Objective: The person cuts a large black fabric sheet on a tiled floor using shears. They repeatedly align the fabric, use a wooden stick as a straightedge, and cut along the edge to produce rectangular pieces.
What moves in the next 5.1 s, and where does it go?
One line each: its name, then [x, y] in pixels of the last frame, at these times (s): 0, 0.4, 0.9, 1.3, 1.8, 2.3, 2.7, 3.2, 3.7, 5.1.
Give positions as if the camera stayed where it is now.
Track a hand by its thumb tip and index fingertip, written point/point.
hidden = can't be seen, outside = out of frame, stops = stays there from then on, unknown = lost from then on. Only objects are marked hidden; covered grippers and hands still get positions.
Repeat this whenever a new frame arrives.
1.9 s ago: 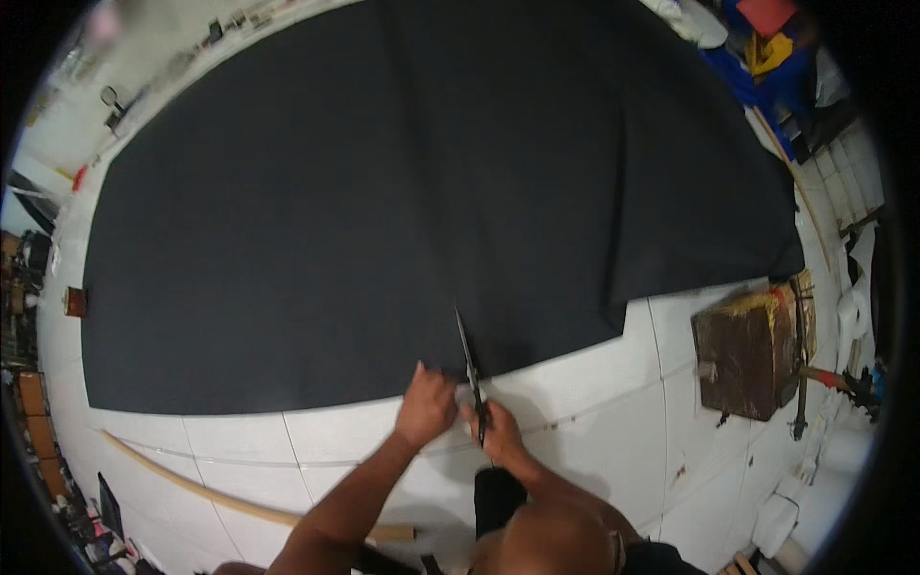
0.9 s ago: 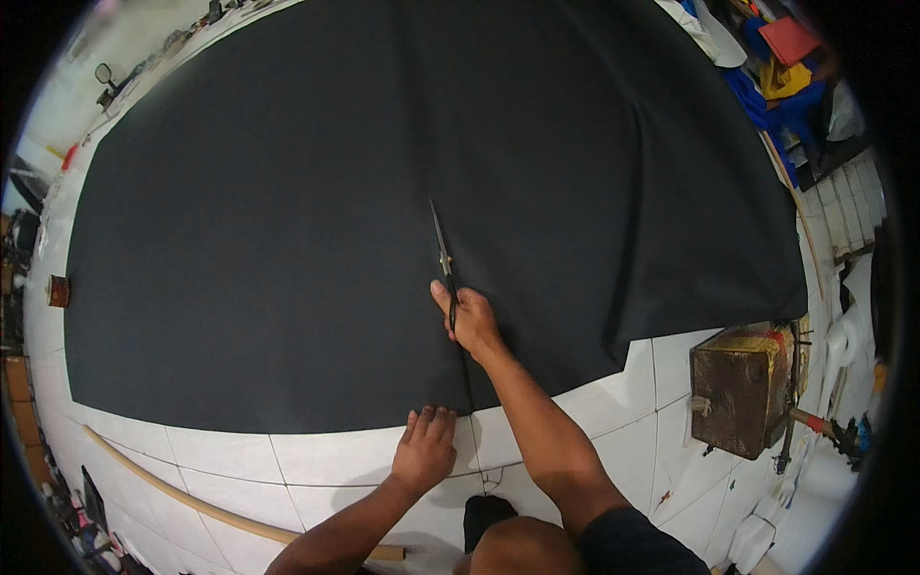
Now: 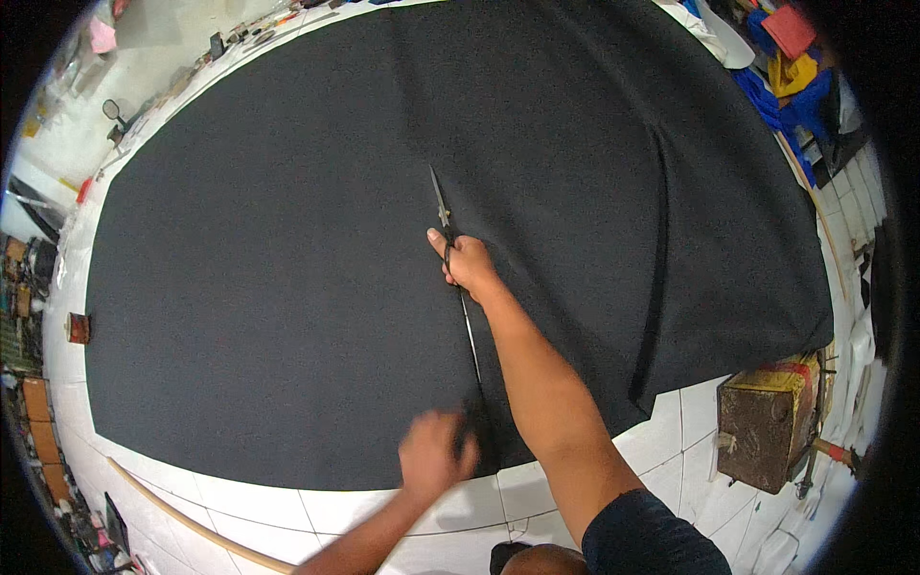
large black-handled shears: [444, 220] [450, 224] [456, 235] [433, 173] [417, 113] [415, 129] [430, 148] [416, 92] [403, 49] [564, 251]
left hand: [464, 441]/[458, 414] [445, 291]/[411, 258] [452, 317]/[418, 285] [452, 339]/[416, 303] [454, 342]/[421, 314] [376, 105]/[353, 94] [388, 114]/[362, 102] [388, 117]/[363, 107] [389, 122]/[363, 112] [388, 115]/[362, 104]
right hand: [430, 234]/[448, 261] [436, 237]/[449, 261] [434, 224]/[449, 249] [412, 159]/[428, 180] [402, 108]/[419, 129] [398, 116]/[414, 138] [405, 113]/[418, 130] [397, 77]/[409, 89] [389, 42]/[399, 61] [531, 222]/[556, 200]

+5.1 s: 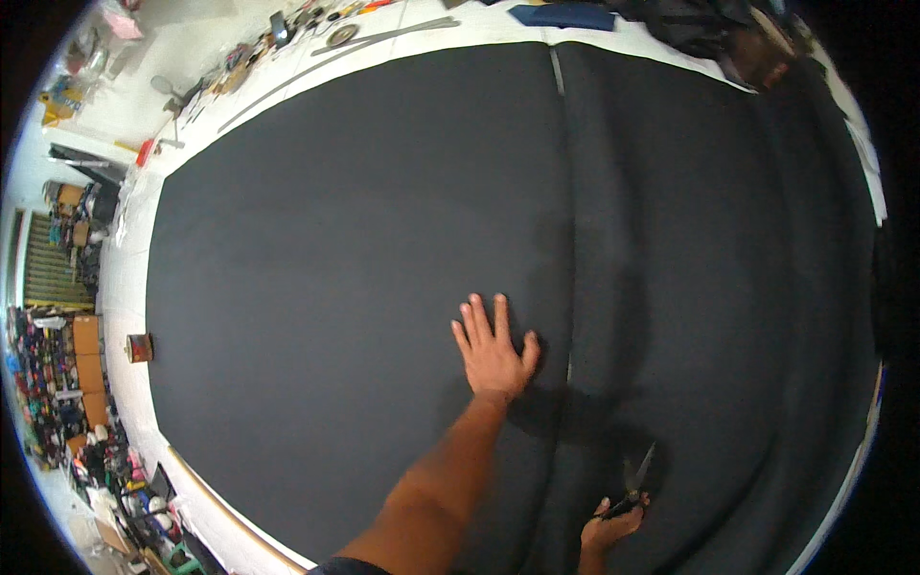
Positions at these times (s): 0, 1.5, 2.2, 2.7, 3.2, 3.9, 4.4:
large black-handled shears: [632, 492] outside outside stops
large black fabric sheet: [690, 295] [690, 295] [720, 497] hidden hidden hidden hidden
left hand: [530, 336]/[497, 299] outside outside outside unknown
right hand: [613, 501]/[642, 499] outside outside unknown

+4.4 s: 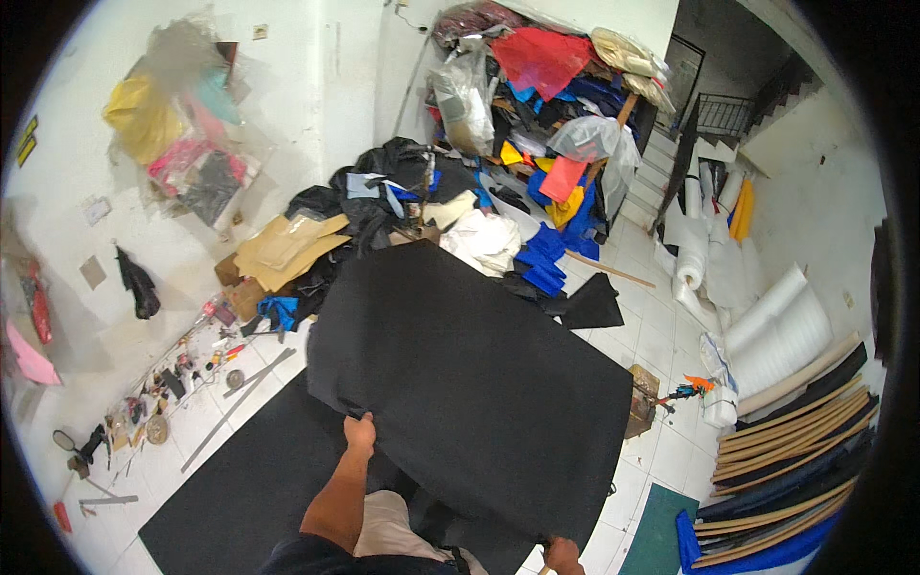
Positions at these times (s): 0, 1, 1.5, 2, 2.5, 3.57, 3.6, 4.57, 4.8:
large black fabric sheet: [467, 388] [260, 573] outside hidden hidden outside outside outside outside
left hand: [370, 415]/[365, 413] [239, 555]/[244, 557] outside unknown
right hand: [545, 549]/[547, 544] outside outside unknown

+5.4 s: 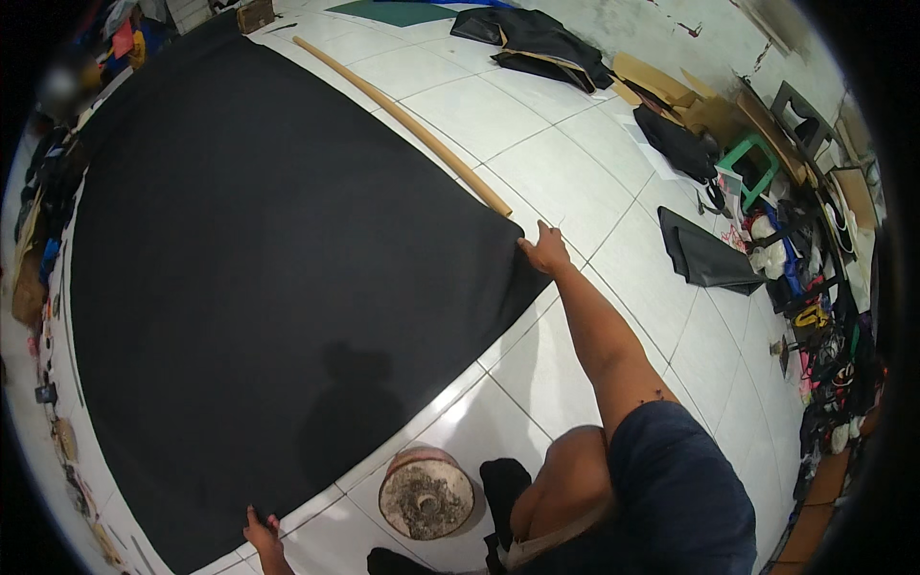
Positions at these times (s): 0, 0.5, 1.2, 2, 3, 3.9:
large black fabric sheet: [259, 259] [285, 250] [288, 266] [263, 336] [183, 195] [183, 195]
round concrete-filled can weight: [427, 493] [427, 493] [427, 493] [427, 493] [422, 493] [358, 397]
left hand: [247, 504]/[254, 512] [251, 517]/[260, 523] [254, 517]/[265, 526] [252, 521]/[259, 530] [275, 528]/[248, 514] [282, 546]/[247, 523]
right hand: [518, 242]/[536, 234] [525, 262]/[536, 256] [528, 258]/[534, 257] [545, 254]/[550, 246] [446, 505]/[441, 486] [356, 413]/[368, 390]

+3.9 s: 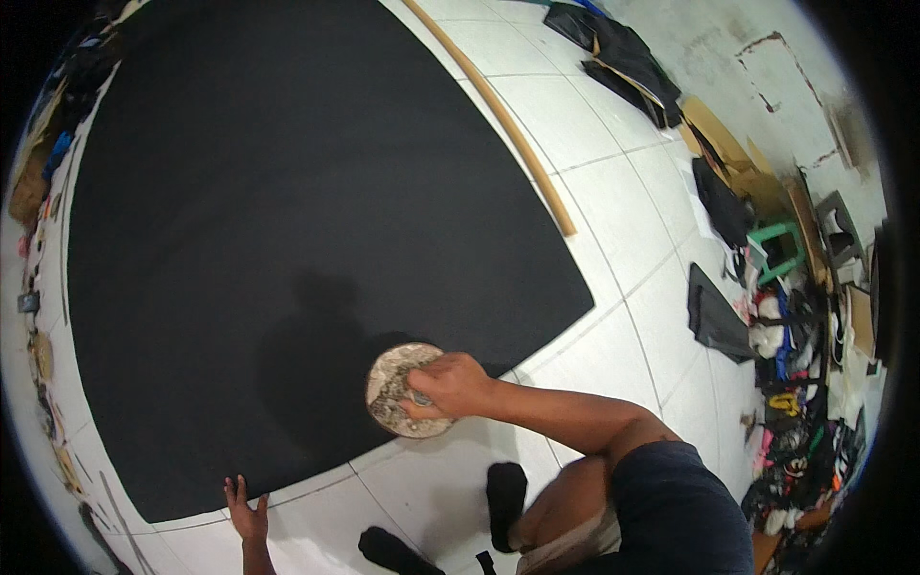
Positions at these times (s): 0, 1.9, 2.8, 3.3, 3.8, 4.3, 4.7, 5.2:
large black fabric sheet: [295, 216] [295, 216] [295, 216] [295, 216] [295, 216] [295, 216] outside outside
round concrete-filled can weight: [411, 390] hidden [412, 351] stops
left hand: [269, 504]/[237, 476] outside outside outside outside outside [367, 4]/[354, 5] [369, 9]/[357, 7]
right hand: [404, 405]/[422, 384] [734, 140]/[735, 149] outside outside outside outside outside outside

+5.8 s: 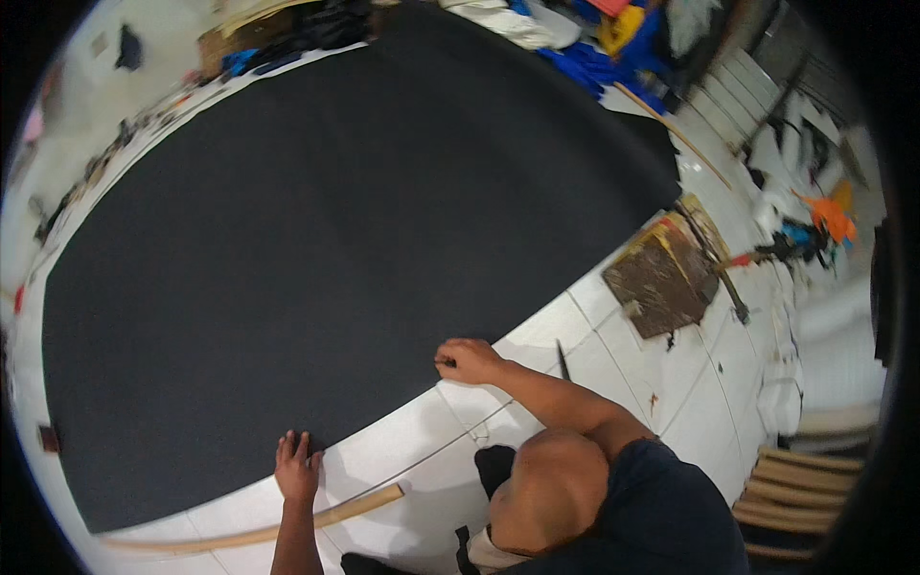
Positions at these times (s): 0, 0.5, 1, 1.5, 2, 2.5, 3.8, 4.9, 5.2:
large black fabric sheet: [352, 244] [269, 258] [269, 251] [249, 264] [240, 285] [284, 268] [179, 323] [292, 305] [292, 305]
left hand: [318, 457]/[303, 436] [315, 462]/[300, 442] [326, 454]/[312, 434] [326, 455]/[312, 436] [326, 451]/[311, 429] [328, 453]/[312, 434] [336, 430]/[318, 407] [310, 453]/[290, 441] [243, 531]/[250, 555]
right hand: [447, 365]/[446, 357] [561, 293]/[576, 300] [543, 254]/[542, 267] [457, 263]/[472, 280] [544, 279]/[543, 293] [529, 300]/[536, 297] [523, 288]/[541, 273] [443, 354]/[439, 331] [442, 353]/[438, 336]

